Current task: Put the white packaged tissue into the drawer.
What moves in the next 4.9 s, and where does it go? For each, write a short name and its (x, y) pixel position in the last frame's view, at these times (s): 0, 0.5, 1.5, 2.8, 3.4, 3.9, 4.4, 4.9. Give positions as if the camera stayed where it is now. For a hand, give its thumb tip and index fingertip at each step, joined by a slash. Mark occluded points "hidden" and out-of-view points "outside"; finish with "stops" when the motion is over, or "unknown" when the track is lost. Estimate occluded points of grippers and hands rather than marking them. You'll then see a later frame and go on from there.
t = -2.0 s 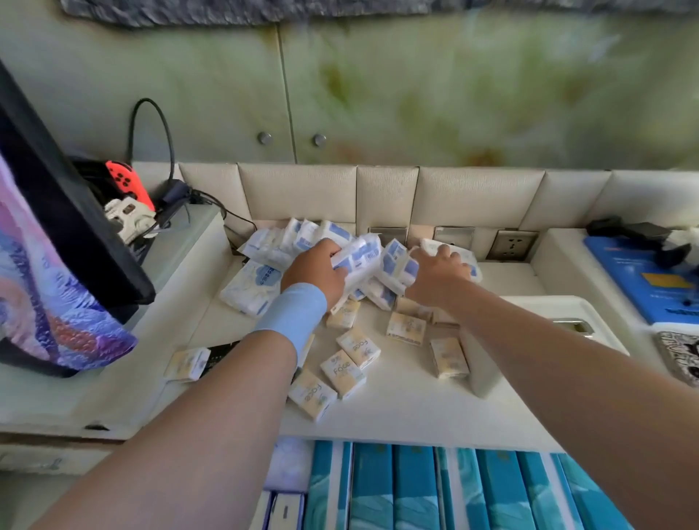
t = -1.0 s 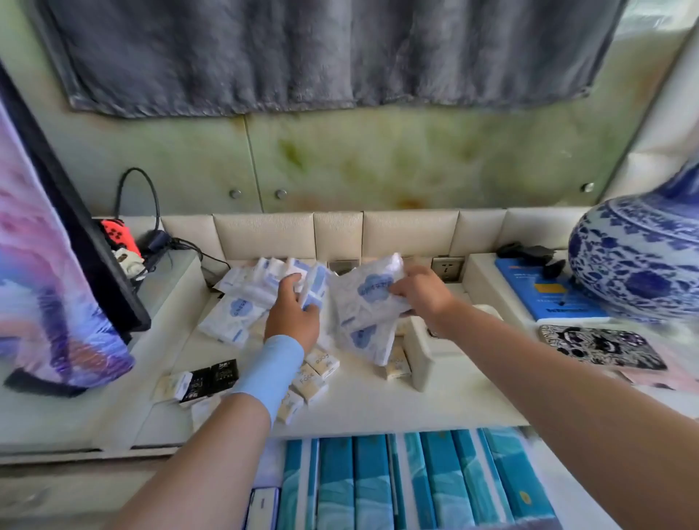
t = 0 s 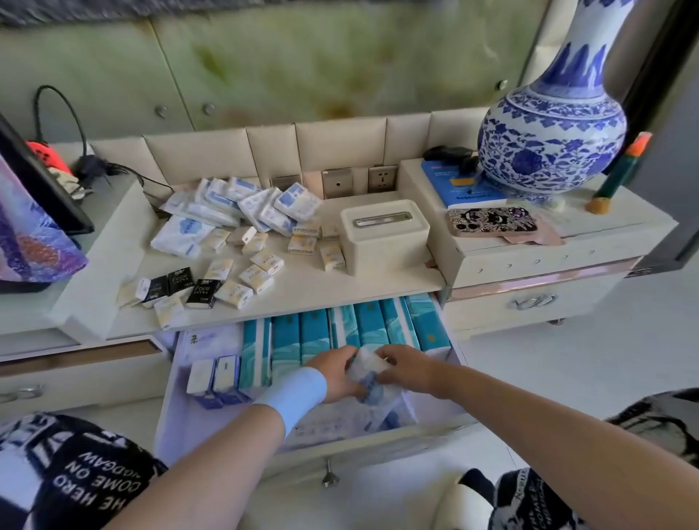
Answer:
white and blue tissue pack: (333, 415) (350, 413) (329, 420) (320, 430) (307, 440) (297, 448) (301, 432) (357, 415)
pair of white tissue packs: (374, 382) (418, 389) (463, 399) (432, 403) (437, 389) (442, 377) stops
left hand: (374, 393)/(364, 365) (332, 405)/(331, 390) (392, 395)/(396, 400) (347, 406)/(360, 393) unknown
right hand: (373, 380)/(371, 367) (418, 384)/(423, 377) (406, 373)/(420, 384) (433, 417)/(401, 412) unknown

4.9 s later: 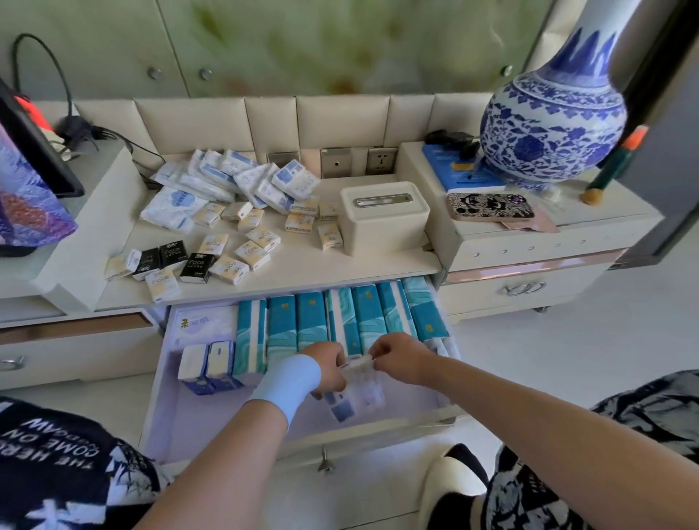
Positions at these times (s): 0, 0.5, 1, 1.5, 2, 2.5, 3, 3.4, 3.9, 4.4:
white and blue tissue pack: (355, 390) (367, 391) (320, 408) (273, 404) stops
pair of white tissue packs: (446, 350) (448, 381) (379, 381) (290, 328) (260, 332) (234, 337) (246, 268) (245, 264) (183, 373) (173, 387)
small blue and white tissue box: (194, 367) (194, 367) (194, 367) (194, 367) (196, 365) (217, 430) (229, 357) (254, 329) stops
small blue and white tissue box: (220, 365) (220, 365) (220, 365) (217, 361) (214, 356) (222, 417) (228, 335) (269, 317) (280, 325) (280, 325)
left hand: (338, 379)/(342, 369) (341, 370)/(363, 353) (311, 389)/(321, 379) (248, 345)/(256, 339) (227, 368)/(212, 347) (217, 437)/(226, 388) (223, 339)/(219, 333) (253, 315)/(248, 315) (157, 346)/(174, 338) (173, 392)/(178, 352)
right hand: (379, 362)/(371, 359) (433, 367)/(440, 344) (357, 357)/(374, 350) (295, 305)/(305, 301) (275, 319)/(274, 308) (248, 320)/(247, 313) (275, 258)/(271, 236) (277, 258)/(264, 231) (205, 363)/(210, 355) (183, 383)/(173, 368)

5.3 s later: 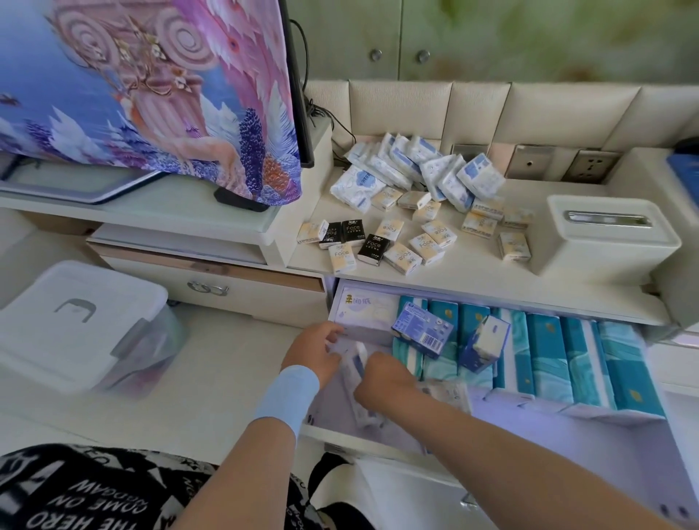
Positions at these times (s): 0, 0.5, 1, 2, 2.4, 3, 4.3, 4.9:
white and blue tissue pack: (446, 399) (446, 399) (442, 427) (346, 410) (345, 402) (346, 401) (358, 393) (358, 393)
pair of white tissue packs: (358, 388) (337, 395) (337, 406) (329, 414) (331, 400) stops
small blue and white tissue box: (423, 328) (423, 328) (423, 328) (411, 324) (366, 338) (341, 337) hidden (341, 334)
small blue and white tissue box: (485, 342) (485, 342) (485, 342) (485, 342) (485, 342) (485, 342) (354, 340) (369, 343)
left hand: (332, 352)/(344, 332) (345, 343)/(350, 326) (341, 369)/(349, 353) (355, 373)/(360, 357) (351, 381)/(339, 332) (348, 370)/(347, 324) (351, 370)/(349, 327) (394, 228)/(398, 209)
right hand: (369, 388)/(373, 378) (343, 417)/(340, 406) (450, 413)/(454, 411) (420, 351)/(419, 304) (372, 354)/(359, 324) (377, 329)/(366, 306) (356, 363)/(361, 328) (434, 227)/(423, 213)

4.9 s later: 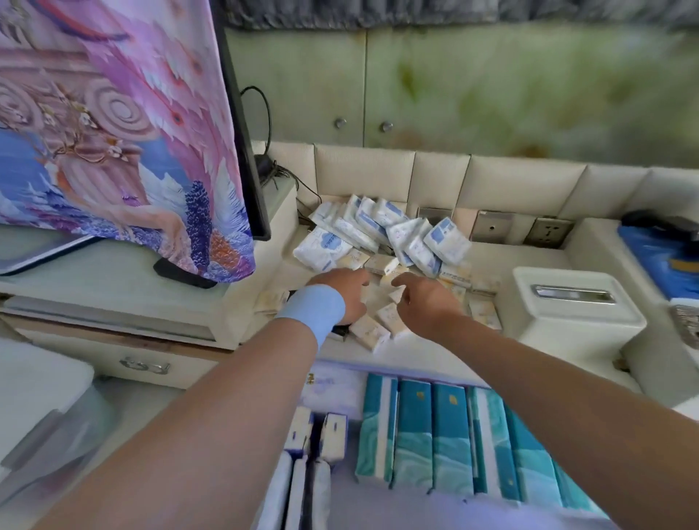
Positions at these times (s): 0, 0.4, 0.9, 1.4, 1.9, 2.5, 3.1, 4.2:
white and blue tissue pack: (402, 237) (401, 231) (410, 217) (397, 286) (351, 412) (404, 501) outside (344, 524)
white and blue tissue pack: (447, 240) (449, 228) (440, 221) (427, 263) (441, 404) (455, 416) (439, 411) (361, 516)
white and blue tissue pack: (422, 252) (421, 234) (422, 224) (432, 263) (462, 507) outside stops
left hand: (362, 299)/(366, 277) (390, 237)/(388, 224) (418, 208)/(403, 212) (384, 263)/(394, 248) (314, 388)/(340, 366) (358, 477)/(365, 449) (389, 525)/(376, 514) (342, 478)/(351, 444)
right hand: (405, 298)/(393, 281) (409, 268)/(423, 218) (434, 241)/(422, 224) (442, 299)/(425, 259) (439, 501)/(421, 442) (409, 473)/(405, 453) (431, 427)/(458, 393) (359, 516)/(362, 509)

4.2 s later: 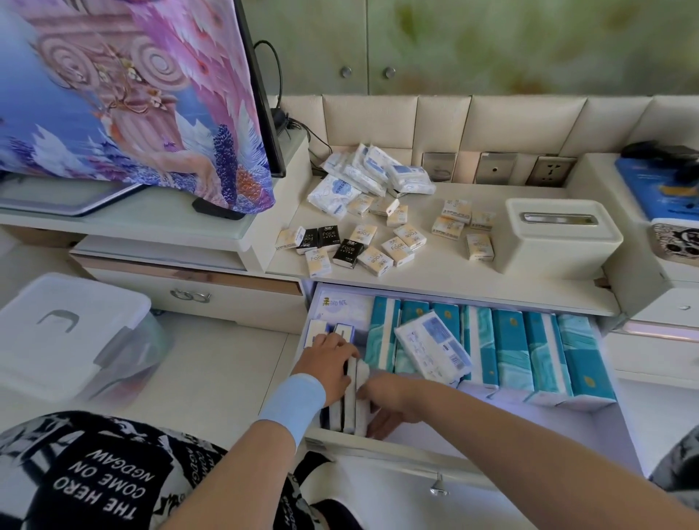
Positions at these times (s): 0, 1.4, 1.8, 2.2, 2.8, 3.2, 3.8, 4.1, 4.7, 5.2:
white and blue tissue pack: (349, 402) (339, 399) (333, 422) (331, 397) stops
white and blue tissue pack: (363, 396) (353, 396) (346, 389) (346, 375) hidden hidden hidden hidden hidden (342, 395)
white and blue tissue pack: (433, 348) (378, 413) (357, 390) (355, 384) hidden hidden hidden hidden hidden hidden
white and blue tissue pack: (333, 195) (333, 195) (333, 195) (333, 195) (333, 195) (333, 195) (342, 198) (338, 193) (331, 184) (349, 250)
stack of white tissue packs: (375, 169) (375, 169) (375, 169) (375, 169) (375, 169) (380, 173) (359, 169) (355, 167) (356, 163) (391, 226)
left hand: (348, 373)/(356, 350) (338, 372)/(343, 350) (358, 404)/(356, 358) (353, 387)/(351, 342) (361, 210)/(360, 193) (358, 177)/(347, 155) (329, 178)/(325, 163) (327, 195)/(321, 188) (323, 176)/(309, 177) (344, 217)/(335, 215)
right hand: (362, 398)/(366, 398) (366, 399)/(374, 402) (356, 405)/(347, 412) (367, 389)/(367, 398) (405, 211)/(400, 204) (406, 187)/(399, 169) (360, 188)/(374, 149) (360, 174)/(373, 151) (378, 164)/(368, 139) (417, 252)/(408, 208)

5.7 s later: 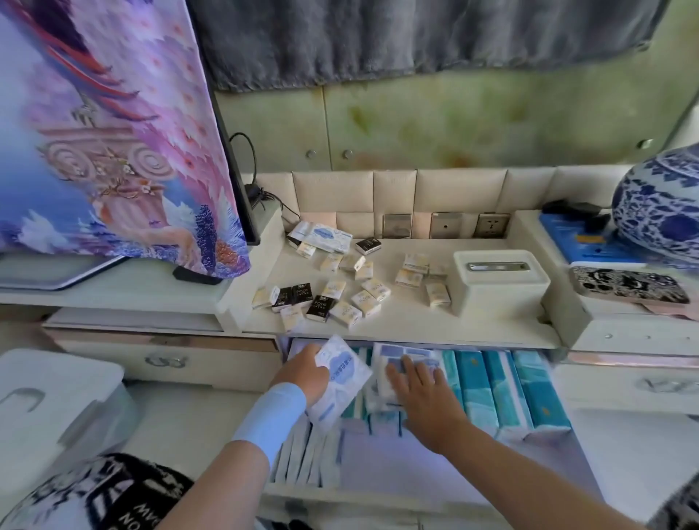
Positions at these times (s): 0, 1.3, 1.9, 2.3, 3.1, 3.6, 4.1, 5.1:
white and blue tissue pack: (337, 379) (318, 404) (389, 458) (360, 457) (346, 474) stops
white and blue tissue pack: hidden (416, 391) (416, 391) (416, 391) (382, 398) (356, 449) (373, 465) (360, 464)
left hand: (318, 369)/(322, 353) (297, 400)/(306, 388) (349, 466)/(355, 431) (347, 435)/(352, 412) (363, 398)/(366, 382) (352, 457)/(364, 430) (349, 452)/(355, 416) (359, 442)/(366, 424)
right hand: (413, 429)/(400, 367) (364, 440)/(357, 445) (389, 448)/(399, 447) (369, 457)/(359, 468) (393, 403)/(388, 383) (421, 395)/(409, 374) (398, 487)/(400, 469) (376, 440)/(370, 440)

